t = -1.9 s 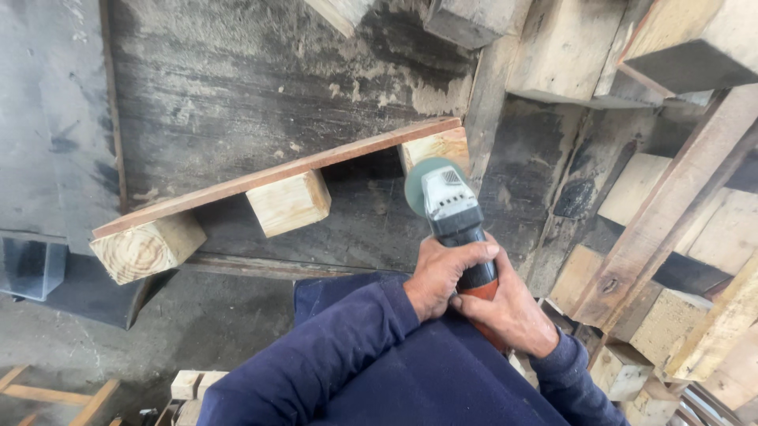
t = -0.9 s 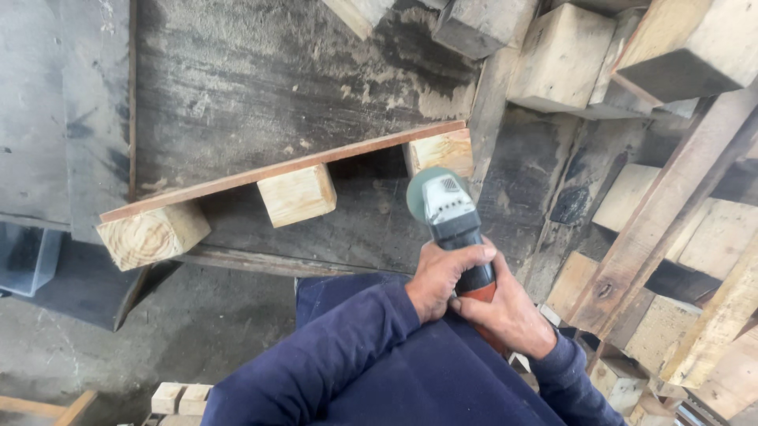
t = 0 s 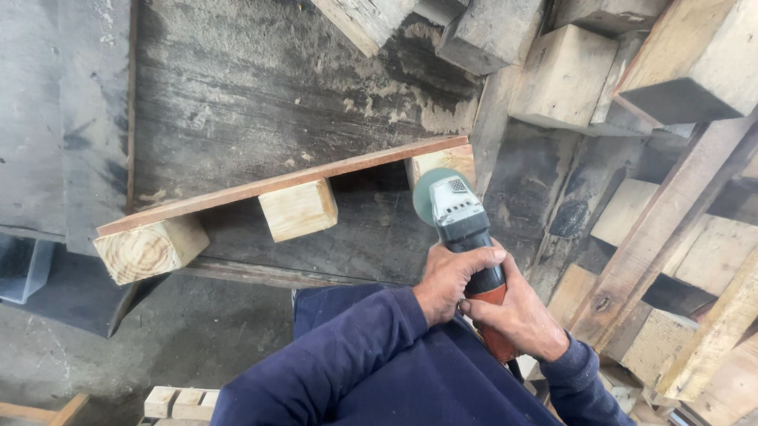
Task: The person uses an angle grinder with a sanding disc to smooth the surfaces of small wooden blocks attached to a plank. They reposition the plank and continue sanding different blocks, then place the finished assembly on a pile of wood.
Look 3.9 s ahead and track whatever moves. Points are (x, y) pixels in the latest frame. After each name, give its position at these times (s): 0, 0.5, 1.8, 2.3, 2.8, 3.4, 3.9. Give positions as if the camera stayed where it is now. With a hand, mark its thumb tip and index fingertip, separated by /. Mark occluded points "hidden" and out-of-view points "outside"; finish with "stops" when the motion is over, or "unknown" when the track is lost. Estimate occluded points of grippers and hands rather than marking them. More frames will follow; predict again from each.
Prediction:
angle grinder with sanding disc: (469, 240) (487, 232) (472, 261) (481, 262) (485, 261) (515, 250) (482, 244)
left hand: (496, 250)/(492, 244) (513, 248)/(510, 241) (497, 277)/(487, 258) (505, 279)/(501, 265) (509, 276)/(505, 267) (538, 269)/(535, 258) (506, 261)/(502, 247)
right hand: (464, 305)/(485, 235) (480, 293)/(502, 238) (466, 317)/(492, 249) (471, 316)/(501, 253) (476, 314)/(504, 253) (497, 305)/(531, 246) (470, 300)/(505, 235)

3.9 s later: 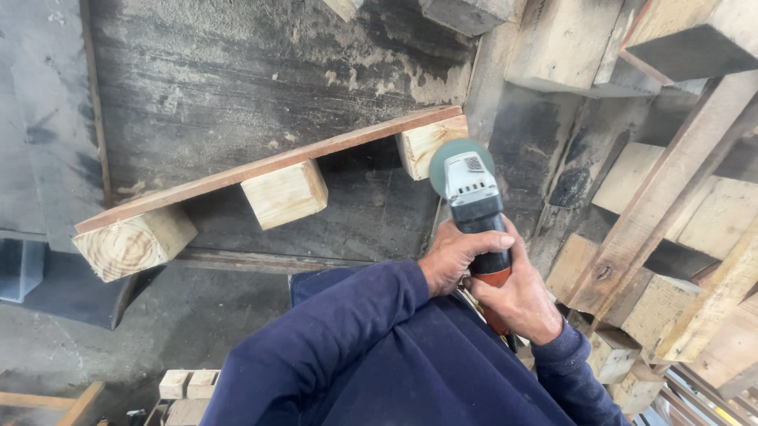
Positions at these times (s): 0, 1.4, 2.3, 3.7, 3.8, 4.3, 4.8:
angle grinder with sanding disc: (481, 221) (484, 228) (488, 204) (505, 197) (502, 208) (491, 209) (493, 204)
left hand: (507, 238)/(502, 224) (510, 242)/(506, 236) (516, 224)/(512, 222) (531, 218)/(526, 219) (533, 217)/(528, 218) (521, 220)/(514, 217) (520, 221)/(515, 218)
right hand: (470, 279)/(505, 210) (474, 290)/(501, 223) (475, 274)/(499, 216) (493, 266)/(516, 212) (486, 268)/(514, 208) (483, 274)/(505, 213) (481, 268)/(505, 211)

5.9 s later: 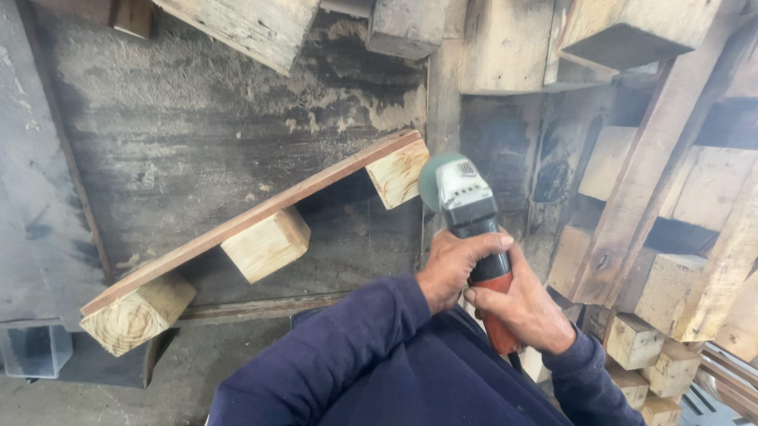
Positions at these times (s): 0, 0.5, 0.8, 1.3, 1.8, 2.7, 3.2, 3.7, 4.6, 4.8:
angle grinder with sanding disc: (476, 227) (490, 234) (463, 236) (457, 239) (436, 245) (445, 240) (456, 239) (463, 235) (444, 233) (426, 233)
left hand: (504, 245)/(500, 240) (515, 252)/(513, 242) (486, 255)/(487, 240) (480, 259)/(480, 246) (462, 262)/(460, 247) (468, 257)/(465, 239) (477, 256)/(476, 238) (485, 252)/(485, 239) (468, 247)/(464, 232) (449, 246)/(448, 230)
right hand: (476, 296)/(492, 241) (479, 299)/(511, 230) (461, 301)/(492, 227) (457, 305)/(484, 230) (443, 309)/(461, 228) (448, 306)/(474, 228) (454, 301)/(483, 228) (460, 298)/(487, 225) (446, 298)/(471, 219) (435, 297)/(452, 217)

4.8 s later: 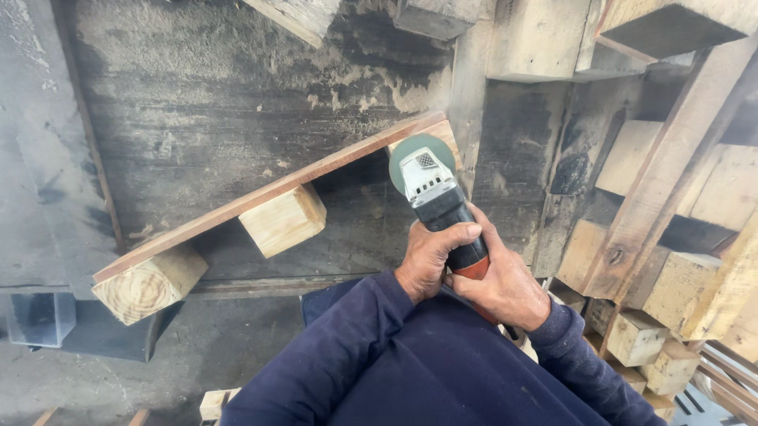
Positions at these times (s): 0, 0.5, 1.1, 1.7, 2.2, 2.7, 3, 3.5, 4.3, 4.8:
angle grinder with sanding disc: (448, 217) (475, 218) (503, 209) (493, 216) (483, 241) (499, 242) (497, 265) (402, 278) (395, 295) (438, 288)
wooden plank with three blocks: (277, 202) (277, 202) (277, 202) (277, 202) (277, 202) (277, 202) (277, 202) (277, 202) (260, 210) (46, 194)
left hand: (472, 230)/(470, 215) (499, 232)/(496, 215) (530, 227)/(527, 219) (521, 230)/(516, 226) (512, 260)/(505, 248) (525, 264)/(520, 255) (516, 298)/(513, 274) (347, 310)/(341, 270) (287, 245)/(253, 186) (79, 160)/outside
right hand: (454, 281)/(474, 202) (470, 279)/(498, 205) (490, 275)/(520, 206) (489, 279)/(505, 220) (479, 311)/(500, 239) (484, 303)/(508, 248) (467, 304)/(487, 272) (381, 311)/(404, 261) (370, 326)/(392, 280) (412, 325)/(424, 278)

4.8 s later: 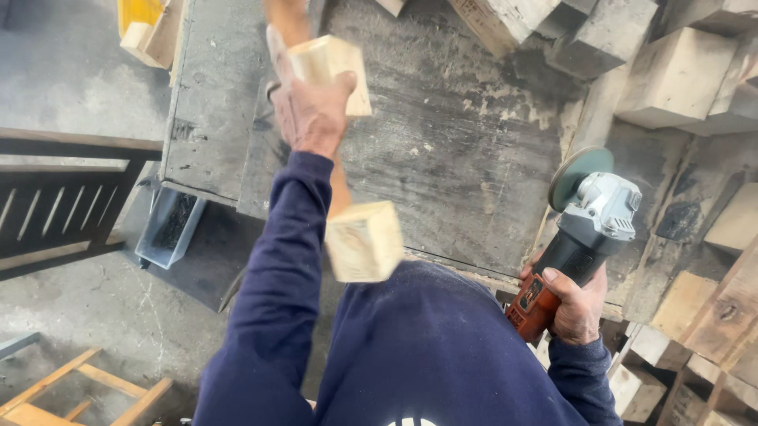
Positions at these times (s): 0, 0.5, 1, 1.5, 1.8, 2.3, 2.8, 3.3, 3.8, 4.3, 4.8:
angle grinder with sanding disc: (580, 246) (583, 246) (540, 272) (583, 275) (580, 276) (496, 273) (481, 265) (512, 261) (546, 256) (586, 247) (539, 250)
wooden plank with three blocks: (317, 95) (356, 118) (378, 124) (431, 179) (432, 187) (425, 189) stops
left hand: (348, 77)/(263, 32) (359, 151)/(339, 97) (378, 146)/(395, 86) (429, 197)/(430, 145) (431, 211)/(432, 140) (403, 195)/(379, 163) (427, 190)/(422, 173) (438, 161)/(433, 152) (462, 170)/(462, 151) (596, 266)/(570, 274) (575, 266)/(556, 253)
right hand: (551, 272)/(561, 241) (551, 267)/(561, 242) (508, 285)/(512, 270) (550, 290)/(559, 272) (547, 293)/(567, 270) (473, 297)/(498, 271) (461, 287)/(489, 260) (496, 280)/(528, 251) (527, 276)/(556, 249) (571, 256)/(590, 241) (528, 277)/(543, 246)

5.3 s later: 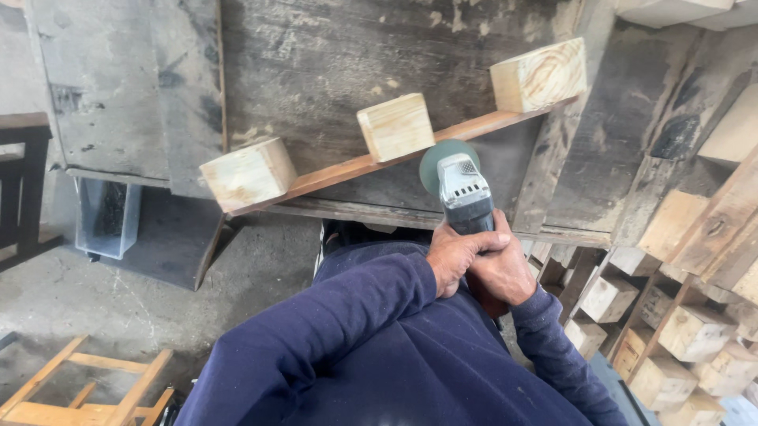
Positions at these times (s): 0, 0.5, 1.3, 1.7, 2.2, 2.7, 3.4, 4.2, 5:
angle grinder with sanding disc: (470, 217) (414, 234) (336, 252) (295, 259) (356, 238) (403, 226) (551, 238) (526, 287) (497, 379)
wooden plank with three blocks: (399, 142) (399, 142) (399, 142) (399, 142) (399, 142) (399, 142) (400, 139) (410, 153) (447, 113)
left hand: (502, 235)/(489, 217) (444, 253)/(433, 232) (364, 261)/(363, 241) (324, 261)/(324, 242) (386, 245)/(383, 226) (436, 238)/(432, 222) (420, 124)/(393, 91) (421, 174)/(432, 113) (417, 158)/(492, 141)
right hand: (456, 250)/(475, 212) (403, 271)/(422, 225) (335, 290)/(343, 240) (299, 300)/(298, 240) (355, 276)/(363, 221) (398, 261)/(409, 210) (529, 259)/(546, 226) (507, 288)/(495, 272) (493, 380)/(482, 361)

